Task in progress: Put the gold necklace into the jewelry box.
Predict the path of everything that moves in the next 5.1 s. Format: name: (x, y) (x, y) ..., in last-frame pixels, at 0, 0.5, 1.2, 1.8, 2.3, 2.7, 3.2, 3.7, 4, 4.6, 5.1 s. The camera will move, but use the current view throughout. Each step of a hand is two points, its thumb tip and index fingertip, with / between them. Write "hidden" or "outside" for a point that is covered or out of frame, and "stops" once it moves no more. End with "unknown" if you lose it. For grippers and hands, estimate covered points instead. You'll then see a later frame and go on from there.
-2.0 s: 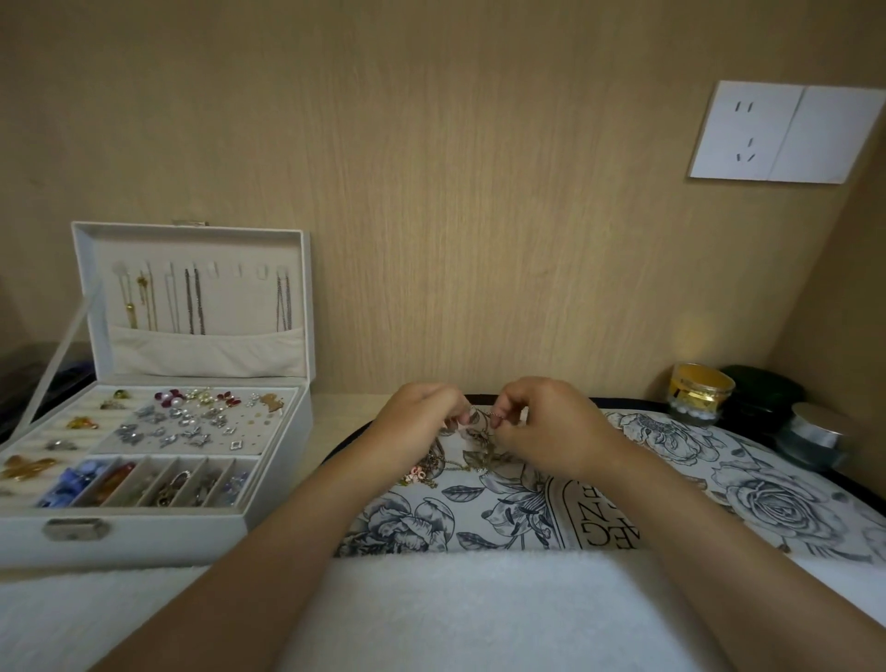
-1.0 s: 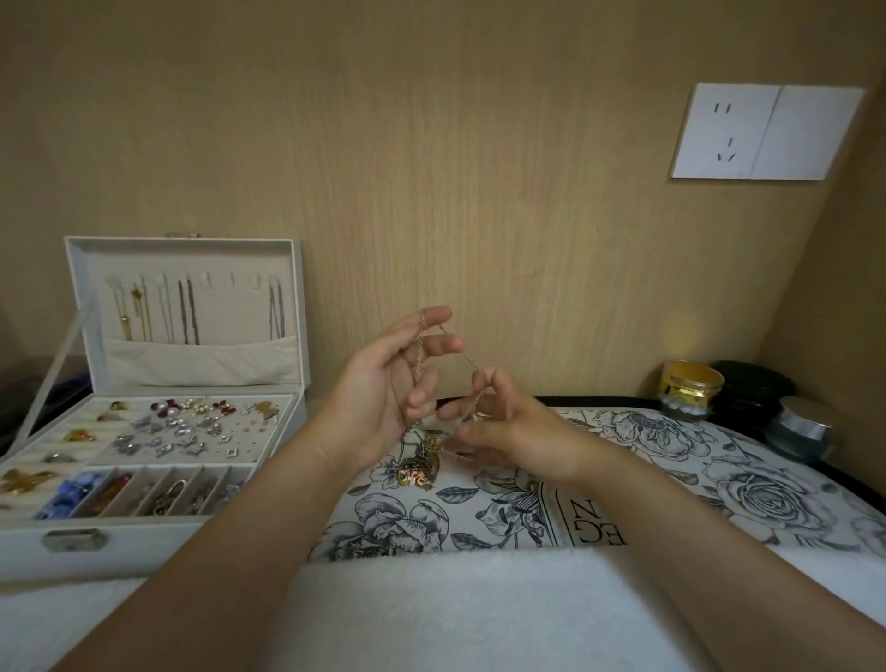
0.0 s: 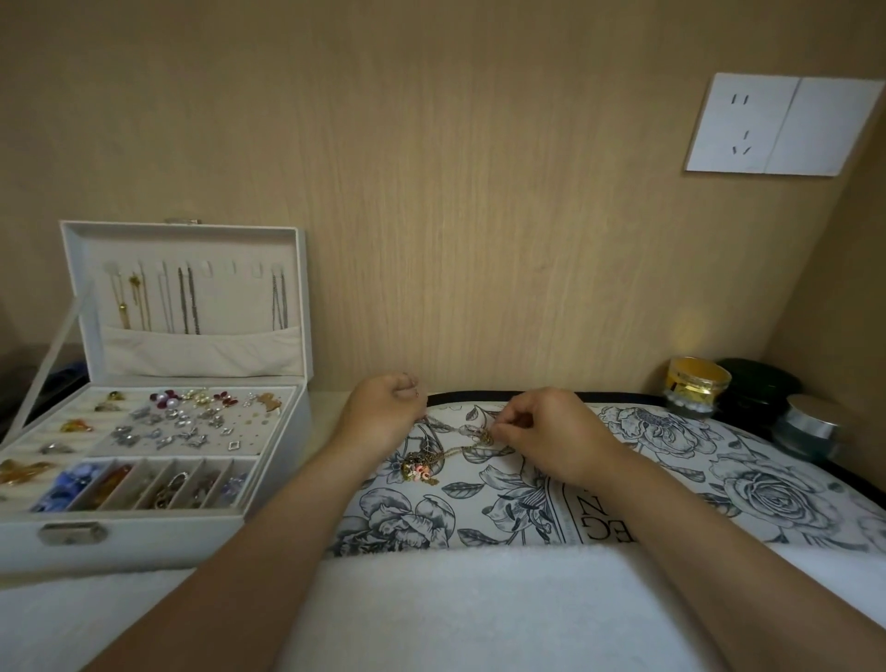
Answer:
thin chain necklace with round dark pendant: (478, 432) (489, 430) (499, 426) (503, 429) (504, 423) (493, 416) (482, 424) (482, 427) (483, 427) (488, 432) (486, 415)
gold necklace with colorful pendant: (450, 453) (484, 445) (486, 436) (487, 436) (487, 438) (480, 439) (472, 444) (481, 442) (484, 445) (484, 444) (474, 438)
left hand: (421, 400)/(416, 383) (491, 436)/(471, 432) (478, 414)/(475, 435) (473, 420)/(473, 438) (476, 412)/(481, 429) (461, 409)/(472, 420) (460, 406)/(462, 424) (466, 409)/(473, 423) (462, 398)/(468, 414) (468, 423)/(482, 418) (486, 395)/(485, 403)
right hand: (490, 425)/(494, 436) (493, 417)/(495, 430) (496, 407)/(499, 417) (509, 379)/(517, 403) (512, 358)/(514, 376) (506, 391)/(498, 391) (502, 410)/(479, 425) (498, 427)/(491, 449) (496, 413)/(530, 446) (487, 427)/(500, 391) (479, 413)/(477, 367)

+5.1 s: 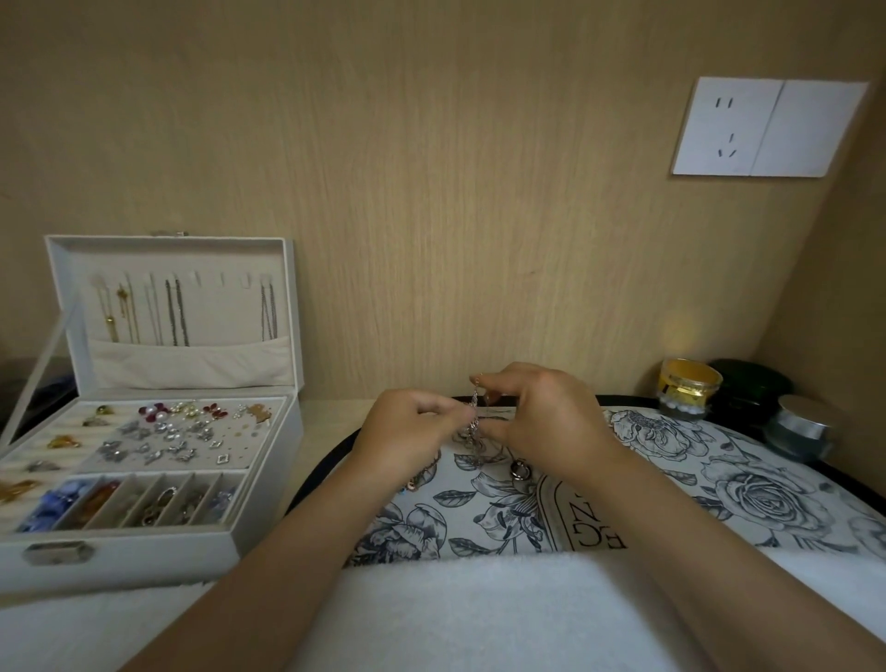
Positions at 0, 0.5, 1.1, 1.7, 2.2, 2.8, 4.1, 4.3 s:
thin chain necklace with round dark pendant: (476, 423) (466, 418) (452, 400) (440, 431) (418, 431) (427, 433) (405, 428) (404, 425)
gold necklace with colorful pendant: (464, 446) (446, 447) (435, 453) (431, 450) (415, 472) (515, 463) (519, 453) (510, 453)
left hand: (476, 402)/(475, 410) (436, 376)/(454, 391) (429, 347)/(440, 327) (413, 407)/(384, 356) (409, 416)/(427, 412) (375, 437)/(394, 440) (369, 404)/(366, 399) (353, 402)/(352, 394)
right hand: (469, 421)/(467, 374) (469, 426)/(499, 437) (467, 430)/(529, 460) (486, 437)/(517, 453) (425, 471)/(420, 472) (536, 459)/(504, 436) (514, 400)/(519, 422) (496, 423)/(501, 444)

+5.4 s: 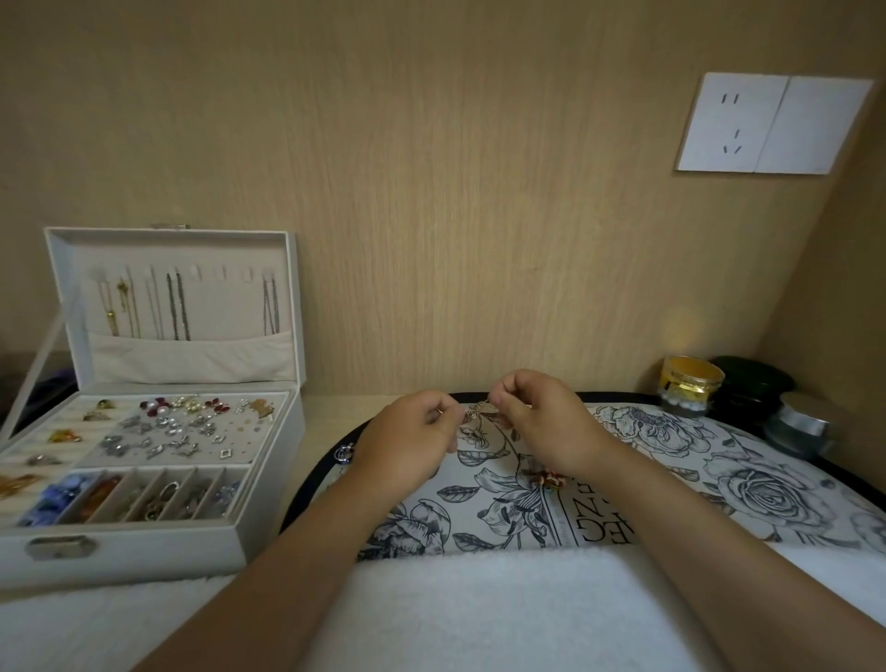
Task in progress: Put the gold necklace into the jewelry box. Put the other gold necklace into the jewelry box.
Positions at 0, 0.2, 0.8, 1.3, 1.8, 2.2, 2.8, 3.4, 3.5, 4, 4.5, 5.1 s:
thin chain necklace with round dark pendant: (345, 453) (345, 452) (454, 423) (444, 414) (431, 437) (448, 440) (449, 408) (399, 436) (399, 438) (449, 408) (434, 364) (319, 402)
gold necklace with colorful pendant: (504, 446) (500, 445) (503, 442) (504, 439) (487, 448) (457, 449) (476, 430) (502, 451) (502, 451) (495, 437) stops
left hand: (464, 403)/(470, 422) (457, 403)/(463, 415) (455, 391)/(462, 426) (432, 393)/(425, 409) (398, 404)/(389, 425) (437, 426)/(449, 422) (433, 389)/(433, 403) (358, 399)/(354, 401) (365, 394)/(357, 404) (451, 385)/(452, 393) (404, 351)/(413, 366) (244, 278)/(258, 295)
right hand: (494, 391)/(491, 404) (486, 405)/(483, 411) (480, 419)/(474, 420) (493, 413)/(514, 431) (534, 433)/(516, 425) (464, 442)/(456, 437) (493, 381)/(490, 397) (547, 374)/(540, 385) (550, 376)/(543, 386) (451, 418)/(440, 395) (487, 372)/(484, 394) (364, 300)/(353, 320)

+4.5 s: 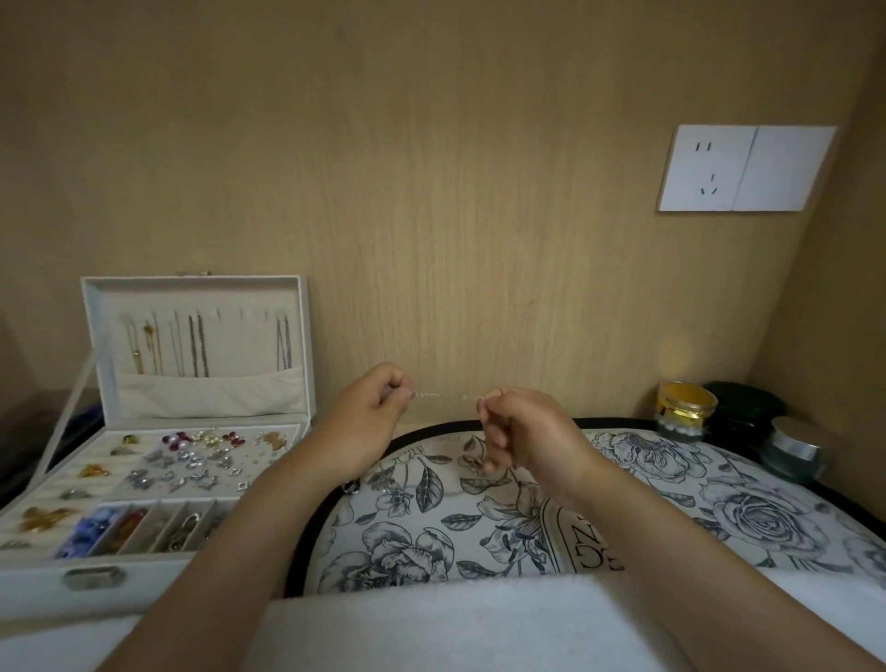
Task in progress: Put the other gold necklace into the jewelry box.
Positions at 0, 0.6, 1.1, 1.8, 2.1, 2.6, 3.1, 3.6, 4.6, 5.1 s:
thin chain necklace with round dark pendant: (436, 398) (335, 438) (274, 354) (214, 324) (222, 339) (262, 378) (284, 365) (275, 386) (221, 342) (219, 343)
left hand: (408, 385)/(417, 400) (261, 324)/(275, 339) (185, 325)/(187, 336) (189, 335)/(164, 365) (203, 353)/(223, 359) (235, 371)/(226, 361) (303, 400)/(307, 414) (252, 378)/(264, 376) (205, 385)/(213, 379) (259, 378)/(266, 353)
right hand: (485, 405)/(483, 426) (370, 341)/(361, 360) (233, 277)/(248, 291) (228, 306)/(245, 320) (214, 360)/(222, 387) (255, 403)/(264, 427) (284, 357)/(279, 375) (266, 370)/(266, 396) (218, 374)/(207, 373) (285, 365)/(276, 359)

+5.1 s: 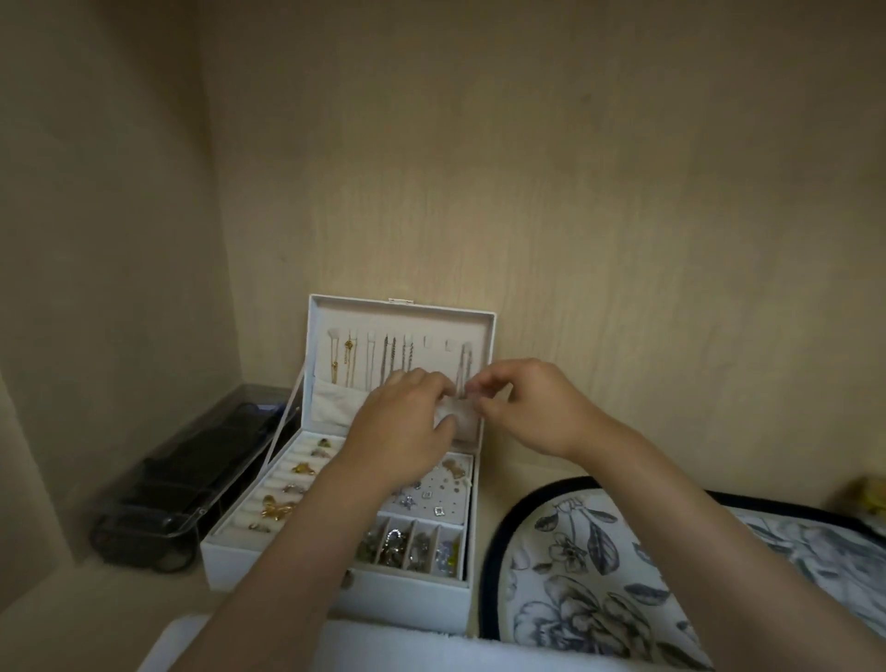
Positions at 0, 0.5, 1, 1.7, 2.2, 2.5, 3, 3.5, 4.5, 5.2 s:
gold necklace with colorful pendant: (737, 546) (737, 546) (732, 553) (735, 554) (716, 543) (676, 542) (684, 540) (678, 526) (662, 545) (662, 523)
left hand: (455, 407)/(458, 383) (667, 496)/(668, 488) (657, 513)/(658, 519) (701, 542)/(707, 540) (678, 527)/(687, 516) (617, 537)/(635, 545) (672, 542)/(665, 532) (613, 481)/(630, 497) (641, 524)/(637, 520) (636, 482)/(641, 490)
right hand: (479, 398)/(466, 390) (704, 507)/(692, 501) (732, 549)/(701, 530) (749, 563)/(729, 550) (705, 513)/(694, 503) (688, 569)/(684, 552) (694, 558)/(698, 559) (732, 468)/(736, 481) (691, 519)/(659, 505) (663, 490)/(659, 505)

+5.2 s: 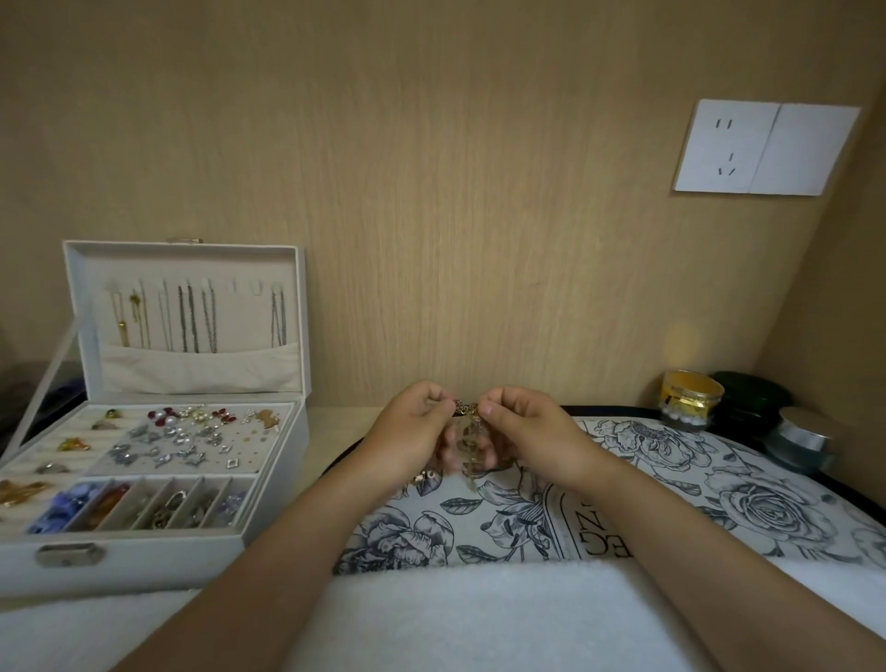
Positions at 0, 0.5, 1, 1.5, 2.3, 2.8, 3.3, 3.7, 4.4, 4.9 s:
gold necklace with colorful pendant: (467, 436) (476, 447) (467, 436) (477, 440) (466, 433) (467, 431) (473, 425) (482, 426) (469, 437) (464, 441)
left hand: (452, 403)/(458, 410) (466, 439)/(460, 432) (452, 398)/(453, 416) (477, 414)/(476, 412) (464, 400)/(470, 414) (456, 415)/(470, 415) (468, 398)/(485, 400) (478, 409)/(487, 400) (442, 368)/(439, 387) (429, 385)/(420, 400)
right hand: (477, 406)/(473, 421) (478, 418)/(478, 427) (468, 419)/(460, 412) (481, 406)/(476, 425) (491, 402)/(493, 428) (490, 394)/(494, 419) (492, 387)/(503, 415) (487, 392)/(491, 422) (472, 399)/(477, 431) (491, 424)/(486, 430)

